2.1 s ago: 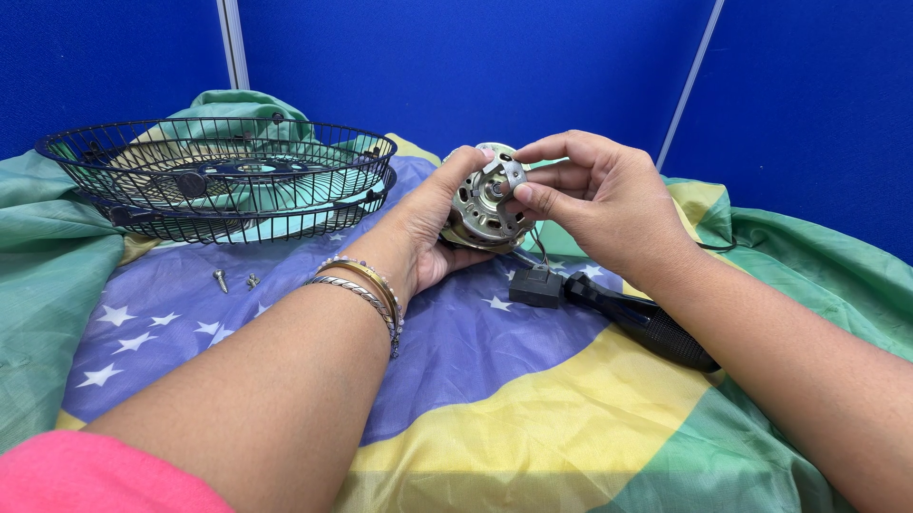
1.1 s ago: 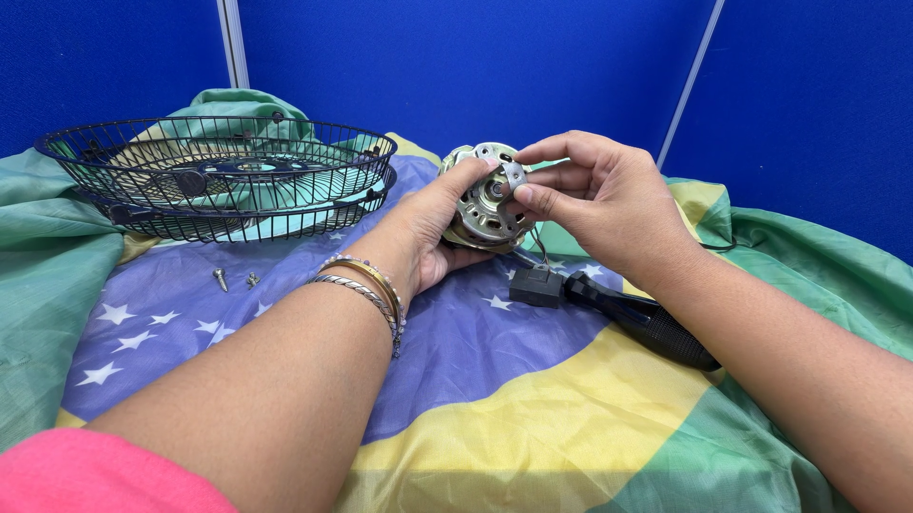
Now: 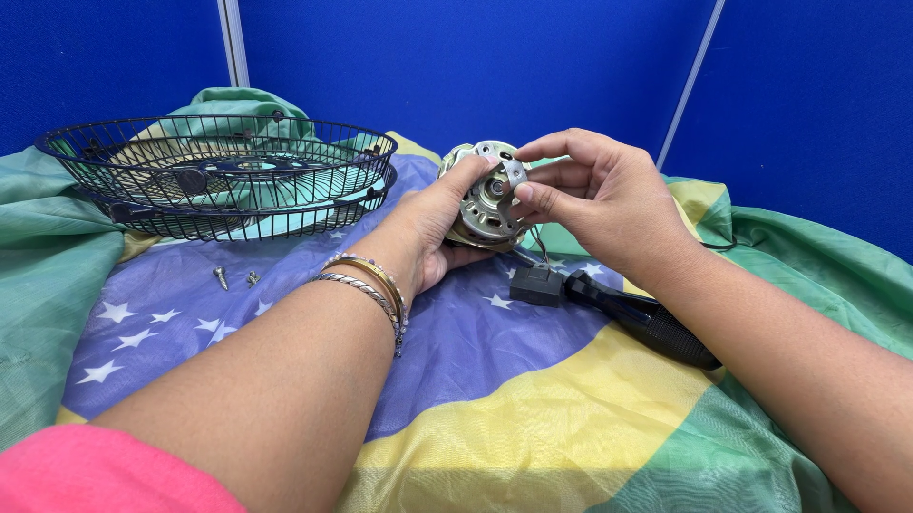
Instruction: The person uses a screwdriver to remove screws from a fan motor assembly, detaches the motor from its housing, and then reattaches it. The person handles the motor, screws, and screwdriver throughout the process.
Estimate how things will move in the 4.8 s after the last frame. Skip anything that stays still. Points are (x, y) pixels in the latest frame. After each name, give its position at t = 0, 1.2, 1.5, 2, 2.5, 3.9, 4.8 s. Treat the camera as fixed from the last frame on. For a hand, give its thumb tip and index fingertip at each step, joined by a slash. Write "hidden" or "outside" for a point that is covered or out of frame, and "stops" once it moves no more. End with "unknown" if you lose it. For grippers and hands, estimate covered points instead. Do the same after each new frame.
round metal fan motor: (485, 198) (480, 191) (481, 193) (484, 197) (483, 195) (472, 185) (470, 181)
bent metal bracket: (511, 171) (498, 173) (502, 174) (512, 178) (511, 178) (502, 162) (500, 153)
small metal screw: hidden hidden hidden (517, 227) (516, 223) (503, 212) (499, 206)
left hand: (487, 155)/(496, 186) (472, 154)/(476, 180) (477, 156)/(476, 184) (488, 161)/(485, 184) (487, 161)/(480, 183) (471, 150)/(476, 169) (468, 141)/(479, 167)
right hand: (521, 188)/(512, 156) (640, 284)/(633, 277) (631, 258)/(620, 252) (533, 233)/(521, 220) (527, 228)/(521, 206) (514, 214)/(514, 198) (509, 212)/(507, 193)

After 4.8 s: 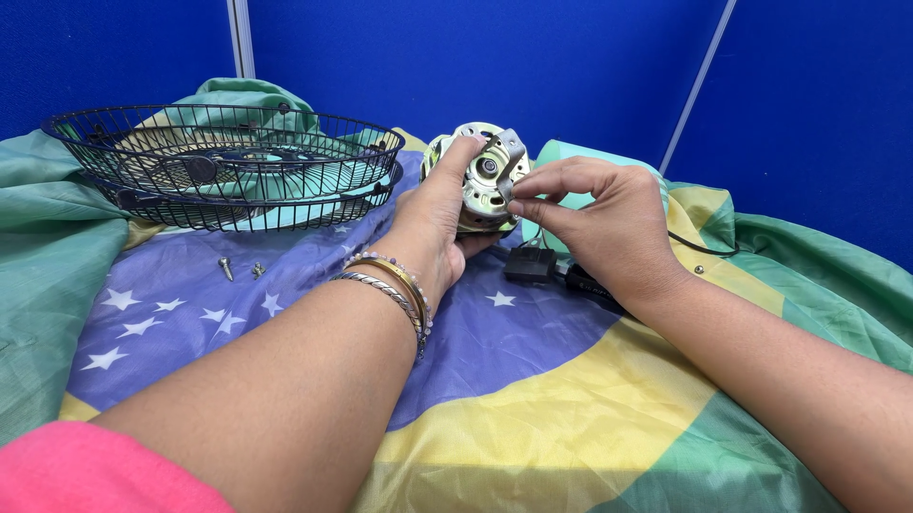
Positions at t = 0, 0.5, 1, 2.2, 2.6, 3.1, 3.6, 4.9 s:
bent metal bracket: (509, 151) (509, 148) (508, 146) (496, 162) (491, 159) (497, 161) (499, 165) (501, 168)
black-handled screwdriver: (593, 285) (593, 285) (593, 285) (782, 303) (779, 270) (734, 251) (744, 242) (720, 271)
left hand: (478, 138)/(487, 164) (478, 138)/(485, 163) (474, 137)/(482, 159) (469, 144)/(465, 171) (463, 144)/(462, 172) (466, 144)/(462, 173) stops
right hand: (517, 210)/(516, 191) (520, 209)/(520, 192) (522, 201)/(520, 184) (740, 265)/(701, 261) (778, 294)/(694, 242) (752, 247)/(672, 225) (727, 240)/(694, 212) (685, 267)/(672, 237)

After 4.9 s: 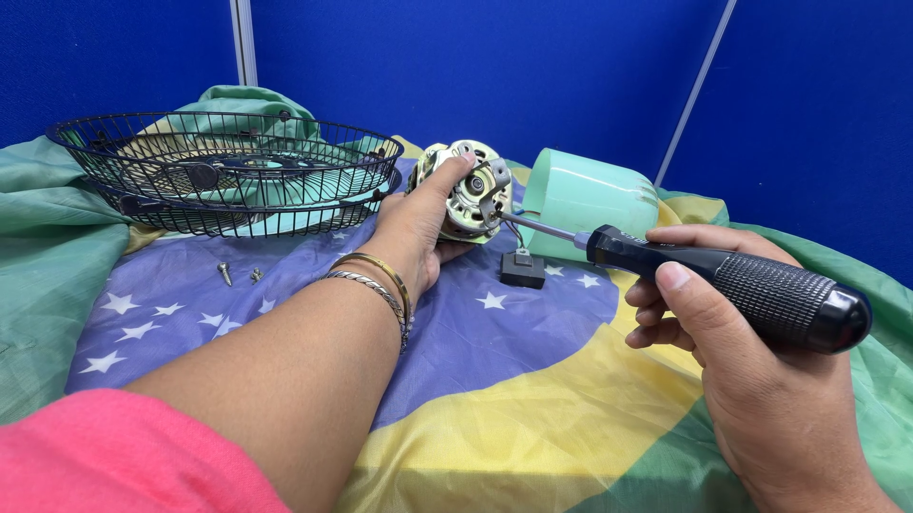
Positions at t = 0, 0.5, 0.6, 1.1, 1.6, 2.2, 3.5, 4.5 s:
bent metal bracket: (496, 175) (487, 169) (485, 166) (488, 168) (489, 169) (493, 172) (493, 163) (486, 158)
black-handled screwdriver: (699, 275) (702, 275) (701, 274) (703, 276) (704, 275) (703, 272) (684, 283) (683, 284)
left hand: (469, 158)/(463, 185) (461, 152)/(459, 179) (460, 151)/(458, 179) (463, 152)/(460, 179) (465, 153)/(456, 181) (467, 155)/(461, 181) (465, 147)/(461, 174) (457, 137)/(442, 174)
right hand: (671, 272)/(660, 243) (673, 272)/(661, 242) (673, 273)/(662, 243) (676, 274)/(662, 243) (680, 271)/(663, 246) (680, 266)/(665, 243) (646, 287)/(648, 246) (643, 291)/(647, 247)

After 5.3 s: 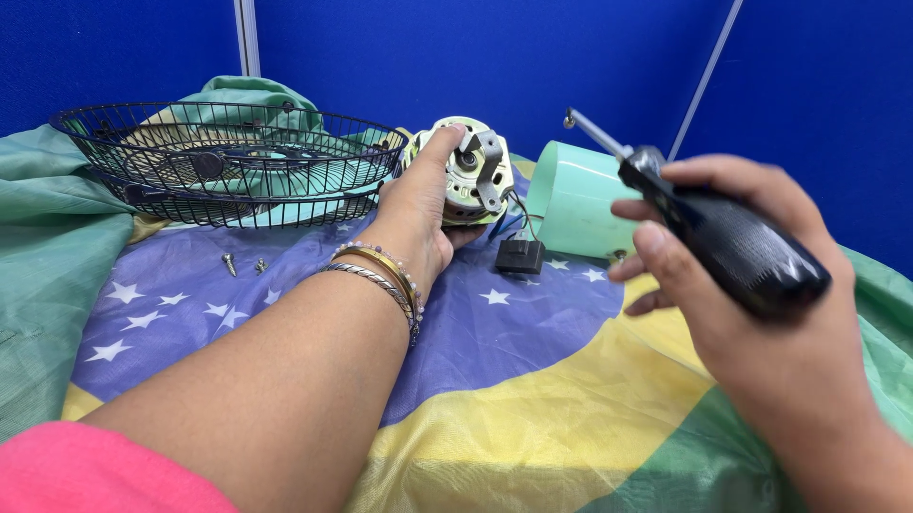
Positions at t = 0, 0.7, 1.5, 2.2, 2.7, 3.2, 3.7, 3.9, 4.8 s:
round metal fan motor: (464, 171) (472, 168) (486, 172) (487, 173) (484, 174) (481, 171) stops
bent metal bracket: (489, 151) (497, 142) (519, 138) (517, 147) (505, 146) (506, 149) (508, 152) (505, 150) (497, 148)
small metal screw: (569, 121) (523, 60) (531, 68) (519, 81) (508, 76) (503, 75) (502, 85) (502, 85) (557, 80)
black-handled screwdriver: (699, 221) (554, 164) (566, 166) (567, 171) (564, 177) (564, 179) (567, 181) (567, 180) (729, 159)
left hand: (459, 125)/(458, 158) (461, 123)/(478, 149) (496, 97)/(504, 157) (512, 107)/(507, 162) (505, 110)/(507, 159) (504, 111)/(503, 158) (507, 114)/(502, 157) (505, 112)/(498, 158) (501, 118)/(489, 155)
right hand: (646, 238)/(666, 178) (492, 206)/(529, 147) (505, 200)/(539, 146) (508, 196)/(535, 152) (507, 199)/(531, 158) (511, 203)/(531, 162) (514, 205)/(537, 159) (514, 203)/(537, 158) (662, 183)/(689, 129)

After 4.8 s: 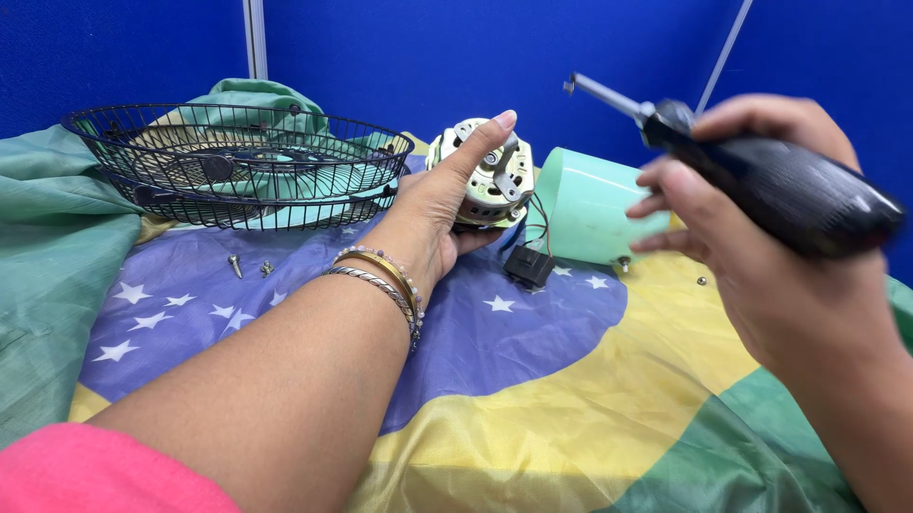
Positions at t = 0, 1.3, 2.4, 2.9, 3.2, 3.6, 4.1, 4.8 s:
small metal screw: (569, 87) (513, 185) (501, 184) (507, 174) (511, 170) (523, 171) (549, 199) (521, 200)
black-handled screwdriver: (742, 170) (662, 335) (721, 248) (708, 245) (716, 235) (736, 232) (769, 240) (744, 263)
left hand: (511, 123)/(497, 159) (519, 121)/(469, 160) (501, 115)/(482, 163) (500, 114)/(483, 160) (494, 109)/(483, 159) (492, 108)/(483, 155) (513, 128)/(484, 160) (525, 136)/(494, 163)
right hand: (674, 191)/(701, 138) (604, 363)/(603, 289) (748, 241)/(686, 218) (757, 218)/(693, 217) (761, 218)/(699, 209) (782, 216)/(719, 205) (801, 234)/(729, 231) (750, 264)/(717, 238)

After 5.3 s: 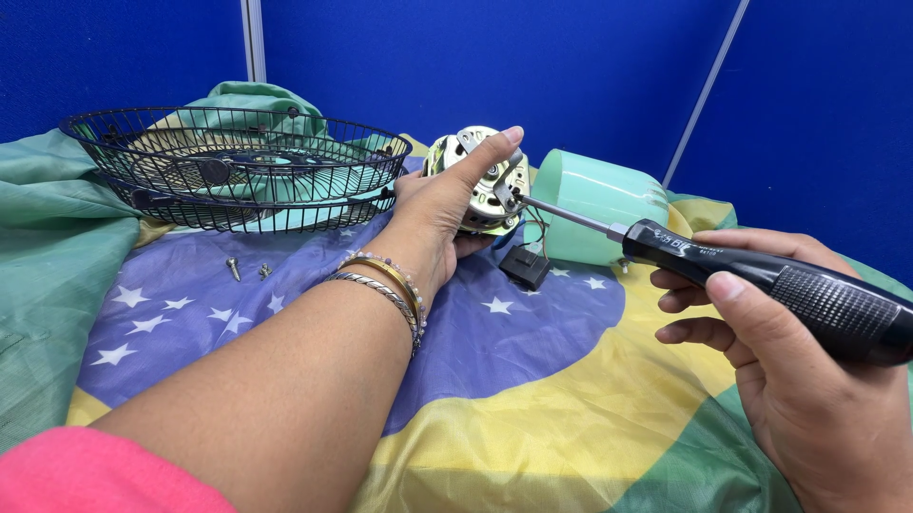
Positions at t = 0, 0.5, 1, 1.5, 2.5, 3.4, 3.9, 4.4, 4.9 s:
bent metal bracket: (509, 162) (507, 161) (508, 161) (510, 164) (511, 168) (512, 176) (516, 188) stops
small metal screw: (519, 198) (517, 199) (514, 202) (518, 205) (518, 209) (515, 210) (514, 222) stops
black-handled screwdriver: (728, 271) (726, 282) (727, 282) (731, 276) (739, 253) (732, 224) (731, 218) (725, 252) (721, 266)
left hand: (519, 135)/(481, 166) (515, 135)/(463, 169) (516, 136)/(469, 169) (520, 138)/(486, 169) (521, 143)/(471, 172) (525, 151)/(432, 170) (533, 166)/(427, 168) (533, 174)/(423, 167) (533, 175)/(426, 166)
right hand: (725, 280)/(701, 243) (710, 295)/(700, 253) (710, 294)/(698, 254) (727, 286)/(709, 248) (758, 257)/(717, 241) (753, 224)/(785, 204) (794, 212)/(815, 186) (767, 272)/(828, 218) (776, 282)/(829, 237)

